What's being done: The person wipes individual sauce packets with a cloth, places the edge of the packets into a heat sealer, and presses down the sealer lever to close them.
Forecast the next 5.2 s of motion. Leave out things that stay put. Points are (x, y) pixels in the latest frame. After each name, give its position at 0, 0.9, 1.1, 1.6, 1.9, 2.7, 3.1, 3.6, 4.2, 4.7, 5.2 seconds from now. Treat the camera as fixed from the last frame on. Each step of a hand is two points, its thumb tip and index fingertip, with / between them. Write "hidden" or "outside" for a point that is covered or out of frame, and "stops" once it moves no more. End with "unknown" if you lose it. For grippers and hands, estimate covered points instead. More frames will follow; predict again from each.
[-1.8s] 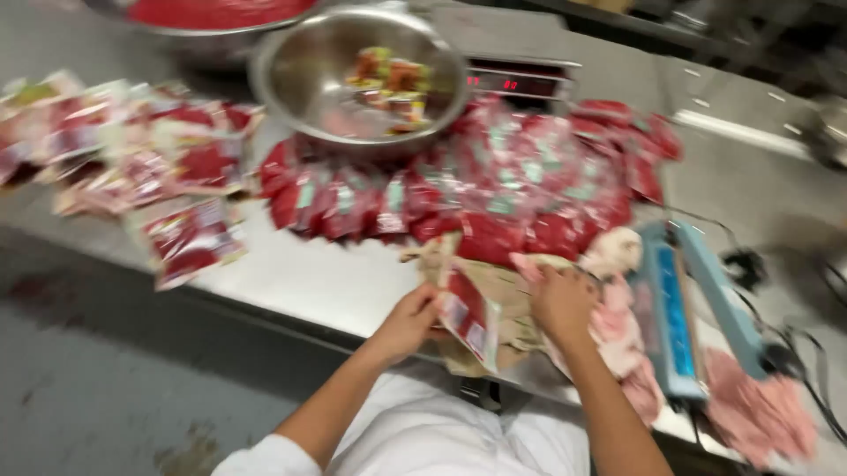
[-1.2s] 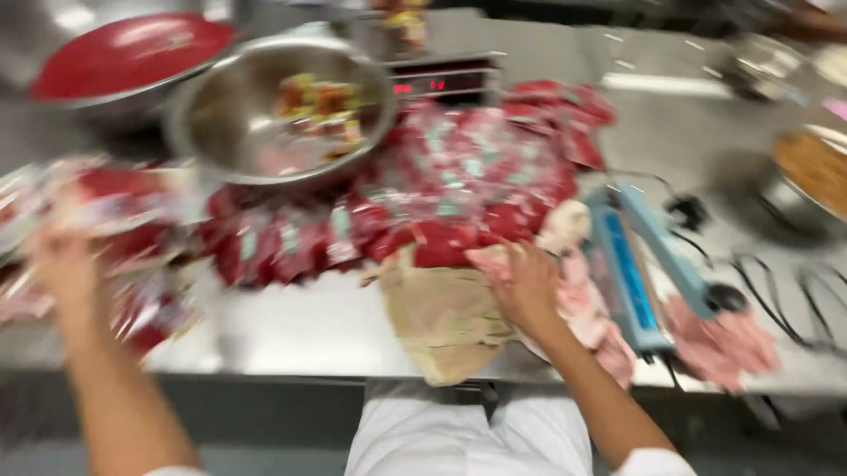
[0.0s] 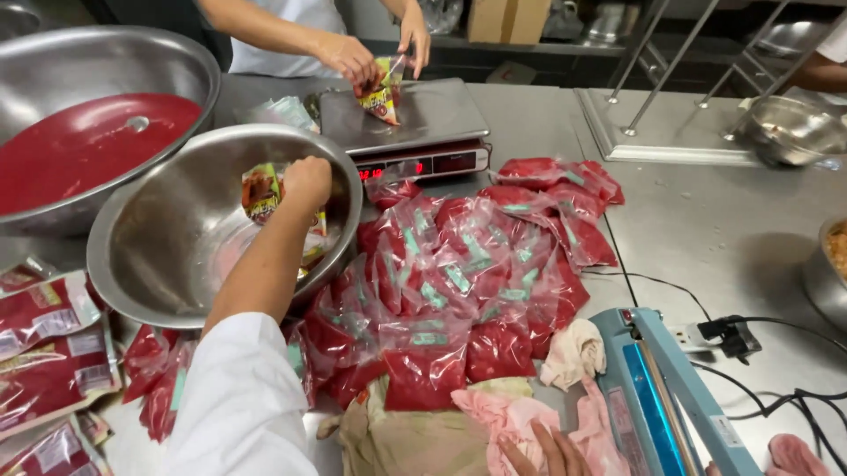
red printed sauce packet: (312, 238) (430, 409) (432, 474) (440, 473) (432, 460) (425, 457) (433, 455) (431, 441) (442, 453) (439, 458) (416, 471)
large pale pink wiping cloth: (536, 430) (569, 434) (569, 434) (569, 434) (569, 434) (569, 434) (569, 434) (569, 434) (569, 434) (554, 420) outside
left hand: (312, 178)/(317, 180) (384, 389)/(411, 382) (391, 446)/(407, 450) (396, 453)/(398, 450) (370, 456)/(380, 448) (367, 439)/(384, 446) (369, 430)/(385, 445) (379, 420)/(388, 436) (387, 430)/(398, 445) (385, 435)/(397, 442) (395, 441)/(394, 435)
right hand: outside/(501, 431) (490, 416)/(503, 378) (483, 443)/(481, 439) (480, 460)/(475, 459) (486, 445)/(483, 446) (475, 454)/(479, 452) (489, 446)/(488, 450) (490, 444)/(489, 444) (497, 431)/(491, 438) (534, 384)/(529, 349) outside

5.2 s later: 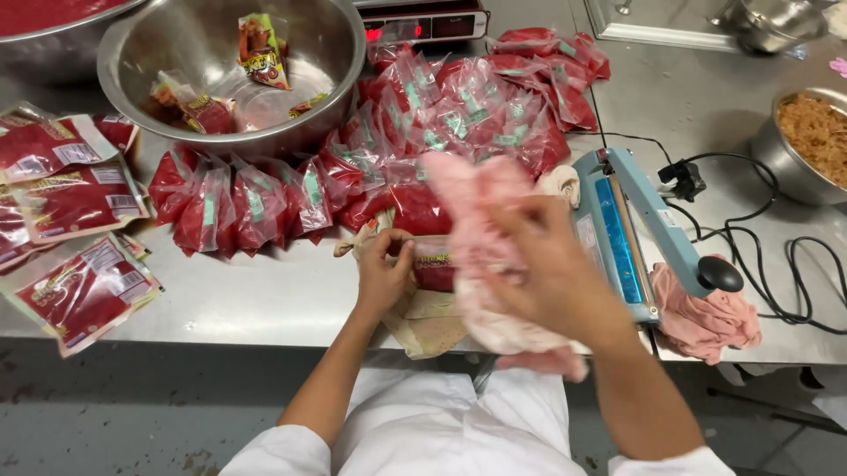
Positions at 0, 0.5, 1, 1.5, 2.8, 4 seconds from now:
red printed sauce packet: (431, 263) (435, 265) (438, 266) (439, 260) (593, 226) (590, 238)
large pale pink wiping cloth: (492, 251) (456, 307) (509, 302) (523, 234) (521, 193) (521, 193)
left hand: (414, 241)/(412, 237) (402, 260)/(402, 265) (408, 254)/(411, 257) (397, 255)/(401, 257) (580, 233)/(569, 220) (576, 227)/(577, 236)
right hand: (481, 272)/(481, 207) (420, 280)/(416, 252) (503, 266)/(501, 243) (464, 239)/(480, 196) (646, 224)/(639, 219) (666, 285)/(666, 275)

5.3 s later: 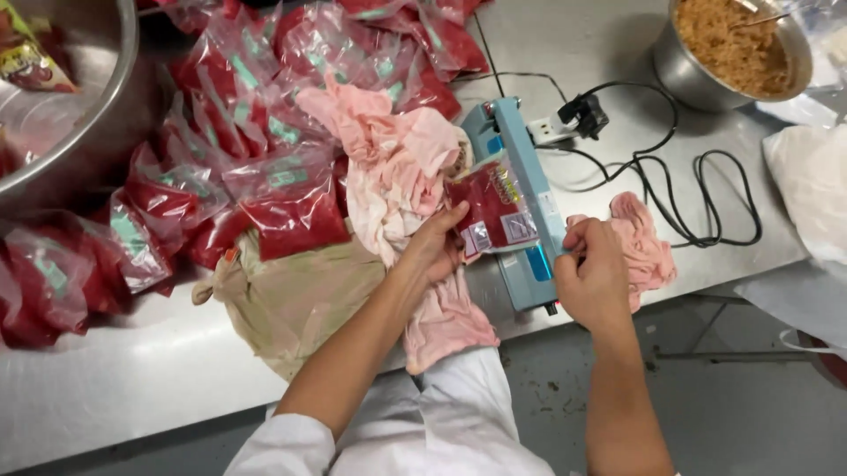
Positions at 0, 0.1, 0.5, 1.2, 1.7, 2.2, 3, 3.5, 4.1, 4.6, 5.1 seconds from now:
red printed sauce packet: (494, 208) (498, 197) (503, 186) (499, 195) (404, 252) (330, 305) (321, 303) (309, 304) (308, 306) (308, 308) (307, 325)
large pale pink wiping cloth: (400, 192) (400, 192) (400, 192) (400, 192) (400, 192) (400, 192) (405, 182) (351, 245) (365, 301) (431, 279) (421, 280)
blue heat sealer with lever: (525, 198) (527, 189) (533, 175) (534, 184) (537, 193) stops
left hand: (472, 198)/(473, 195) (475, 194)/(476, 190) (500, 204)/(490, 173) (494, 197)/(466, 164) (385, 241)/(385, 219) (297, 295)/(293, 269) (318, 308)/(304, 263) (253, 352)/(257, 363) (245, 358)/(252, 356) (252, 353)/(255, 361) (255, 354)/(258, 359)
right hand: (570, 256)/(572, 246) (571, 255)/(572, 245) (579, 243)/(577, 238) (589, 241)/(575, 236) (481, 256)/(476, 226) (363, 289)/(367, 294) (370, 226)/(376, 203) (337, 253)/(322, 232) (275, 367)/(265, 351) (340, 297)/(310, 276) (308, 308)/(279, 290)

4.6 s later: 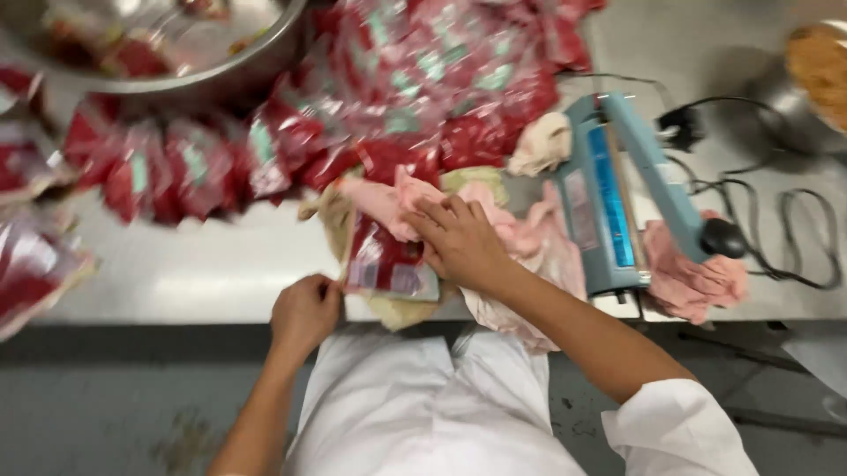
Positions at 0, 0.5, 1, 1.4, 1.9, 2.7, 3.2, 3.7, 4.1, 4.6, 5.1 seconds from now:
red printed sauce packet: (389, 257) (388, 269) (374, 258) (371, 255) (380, 237) (381, 237) (381, 239) (386, 242) (391, 243) (392, 237) (381, 196)
large pale pink wiping cloth: (510, 251) (500, 250) (513, 262) (508, 265) (553, 258) (543, 281) (555, 276) (552, 277) (550, 285) (557, 267) (546, 237)
left hand: (336, 284)/(334, 294) (338, 287)/(337, 294) (335, 286)/(333, 302) (336, 278)/(330, 293) (424, 285)/(416, 272) (410, 272)/(408, 281) (412, 291)/(403, 290) (412, 307)/(410, 306) (414, 305)/(413, 303) (413, 304)/(410, 301) (333, 234)/(338, 238)
right hand: (424, 250)/(404, 224) (394, 253)/(371, 233) (435, 259)/(430, 225) (444, 256)/(428, 247) (495, 245)/(489, 220) (454, 295)/(424, 271) (453, 272)/(429, 251) (452, 266)/(430, 247) (444, 298)/(414, 281) (467, 233)/(453, 208) (475, 197)/(492, 140)

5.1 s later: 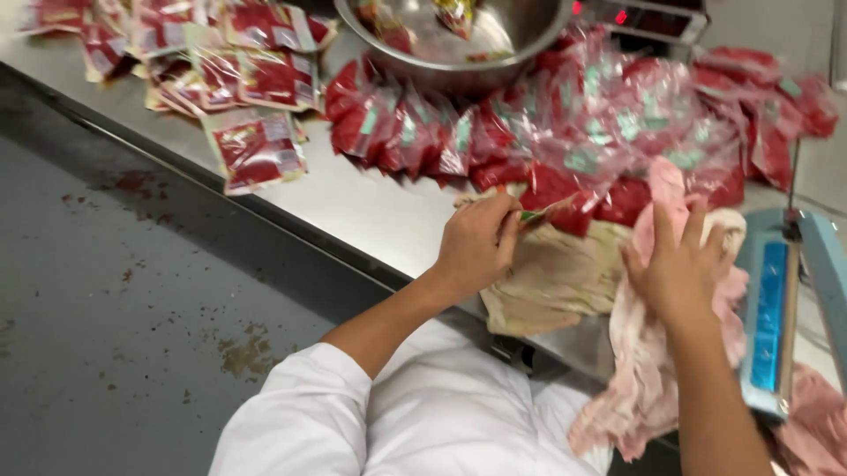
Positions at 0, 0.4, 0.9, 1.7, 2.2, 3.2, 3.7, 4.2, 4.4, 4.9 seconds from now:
red printed sauce packet: (536, 212) (301, 135) (262, 15) (266, 23) stops
red printed sauce packet: (386, 29) (386, 29) (386, 29) (395, 45) outside (564, 248) (558, 256) (558, 253) (559, 250) (564, 246)
large pale pink wiping cloth: (662, 324) (675, 276) (675, 276) (675, 276) (650, 267) (672, 276) (672, 276) (672, 276) (660, 289) (667, 249)
left hand: (514, 215)/(516, 219) (241, 81)/(249, 80) (270, 5)/outside outside outside (550, 246)/(552, 230) (534, 217)/(541, 226) (529, 218)/(534, 230) (528, 219)/(535, 227) (545, 214)/(547, 212)
right hand: (626, 246)/(666, 204) (609, 334)/(634, 296) (672, 356)/(666, 336) (625, 300)/(664, 274) (656, 273)/(680, 251) (593, 268)/(593, 265) (609, 269)/(611, 266) (607, 267)/(608, 264) (642, 255)/(656, 215) (646, 290)/(700, 202)

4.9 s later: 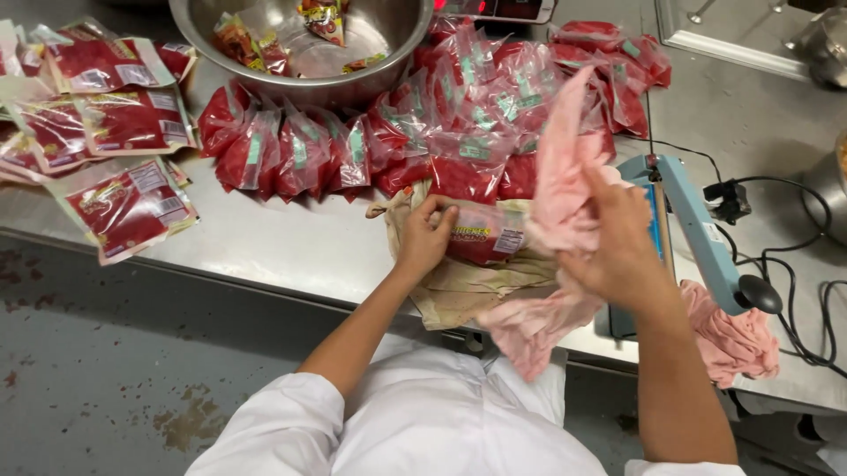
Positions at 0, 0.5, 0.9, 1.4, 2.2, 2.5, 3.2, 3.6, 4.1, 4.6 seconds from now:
red printed sauce packet: (482, 231) (481, 233) (481, 235) (480, 237) (470, 248) (483, 238) (465, 230) (471, 241) (474, 236) (624, 340)
large pale pink wiping cloth: (562, 218) (492, 285) (509, 282) (564, 278) (506, 278) (551, 267) (583, 225) stops
left hand: (455, 208)/(456, 205) (455, 236)/(448, 231) (457, 228)/(460, 234) (453, 216)/(454, 217) (451, 225)/(458, 226) (449, 222)/(454, 223) (435, 204)/(439, 207) (431, 217)/(431, 235) (436, 209)/(424, 191) (601, 328)/(592, 323)
right hand: (555, 258)/(577, 171) (461, 259)/(454, 215) (495, 247)/(494, 223) (579, 234)/(582, 200) (501, 228)/(487, 210) (570, 205)/(559, 190) (507, 215)/(501, 214) (509, 236)/(507, 230) (498, 230)/(497, 232) (674, 348)/(672, 352)

